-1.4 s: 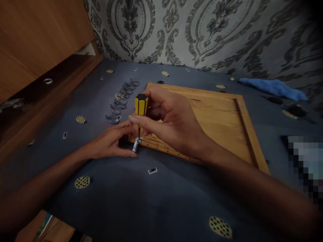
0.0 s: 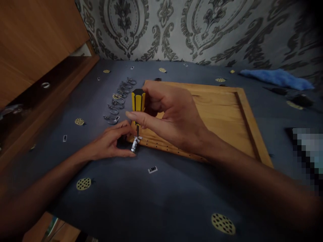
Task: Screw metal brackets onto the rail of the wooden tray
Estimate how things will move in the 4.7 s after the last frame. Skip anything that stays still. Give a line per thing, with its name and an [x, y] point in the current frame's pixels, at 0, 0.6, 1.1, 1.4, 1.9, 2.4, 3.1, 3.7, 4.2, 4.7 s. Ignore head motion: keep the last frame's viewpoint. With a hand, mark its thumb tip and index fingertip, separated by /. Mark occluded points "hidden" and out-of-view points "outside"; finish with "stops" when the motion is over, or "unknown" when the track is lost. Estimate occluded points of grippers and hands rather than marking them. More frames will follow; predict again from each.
yellow and black screwdriver: [138, 108] [136, 112] [134, 115] [136, 111] [138, 111] [135, 115] [135, 114] [134, 112] [134, 111] [137, 108]
left hand: [137, 154]/[136, 139] [138, 154]/[135, 138] [138, 155]/[136, 140] [138, 155]/[136, 138] [137, 156]/[137, 138] [137, 155]/[140, 133] [137, 153]/[136, 138] [138, 153]/[134, 139] [137, 154]/[135, 139] [138, 153]/[137, 138]
right hand: [123, 111]/[142, 114] [122, 116]/[144, 118] [124, 120]/[139, 122] [122, 117]/[143, 117] [122, 115]/[143, 117] [122, 119]/[144, 121] [124, 123]/[128, 111] [127, 121]/[129, 110] [124, 119]/[132, 116] [126, 112]/[140, 113]

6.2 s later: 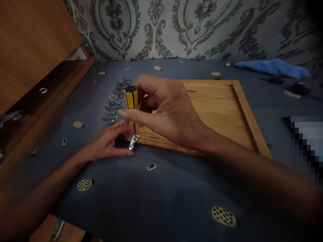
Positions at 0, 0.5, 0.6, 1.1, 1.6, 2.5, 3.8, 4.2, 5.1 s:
yellow and black screwdriver: [133, 106] [131, 109] [131, 109] [127, 117] [131, 117] [132, 118] [128, 112] [128, 110] [112, 109]
right hand: [116, 112]/[136, 109] [117, 114]/[135, 112] [118, 113]/[137, 111] [116, 125]/[138, 120] [122, 124]/[138, 121] [129, 123]/[130, 125] [113, 121]/[126, 104] [124, 114]/[110, 100] [105, 109]/[100, 104]

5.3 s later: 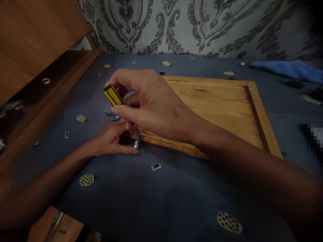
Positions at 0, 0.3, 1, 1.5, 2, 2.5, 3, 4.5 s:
yellow and black screwdriver: [119, 105] [124, 106] [124, 104] [123, 103] [130, 96] [131, 100] stops
left hand: [140, 151]/[138, 135] [141, 151]/[144, 130] [141, 150]/[142, 131] [142, 150]/[139, 135] stops
right hand: [113, 106]/[110, 101] [117, 101]/[104, 93] [114, 106]/[107, 96] [113, 104]/[111, 98] [118, 95]/[124, 85] [118, 100]/[127, 92] [119, 101]/[127, 94] [120, 92]/[132, 96]

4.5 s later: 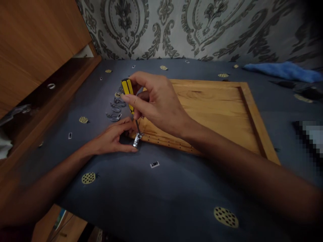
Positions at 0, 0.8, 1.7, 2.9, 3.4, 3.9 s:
right hand: [120, 94]/[131, 97] [120, 104]/[123, 94] [109, 93]/[135, 97] [117, 105]/[133, 103] [124, 105]/[131, 101] [124, 99]/[133, 100]

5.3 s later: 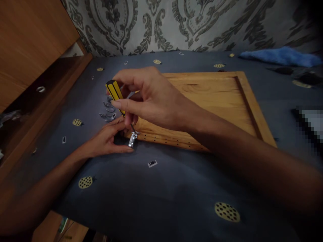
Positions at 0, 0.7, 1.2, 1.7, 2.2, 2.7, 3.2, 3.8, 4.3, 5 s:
right hand: [111, 102]/[114, 99] [116, 101]/[122, 92] [118, 99]/[126, 89] [118, 99]/[125, 89] [120, 100]/[119, 96] [114, 106]/[123, 94] [116, 99]/[127, 97] [117, 99]/[125, 98] [114, 100]/[126, 97] [113, 99]/[125, 95]

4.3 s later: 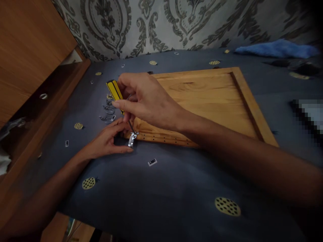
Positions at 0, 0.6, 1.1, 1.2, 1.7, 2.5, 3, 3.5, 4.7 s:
yellow and black screwdriver: [119, 100] [121, 99] [120, 100] [120, 100] [121, 87] [121, 100] [118, 103] [113, 111] [119, 98]

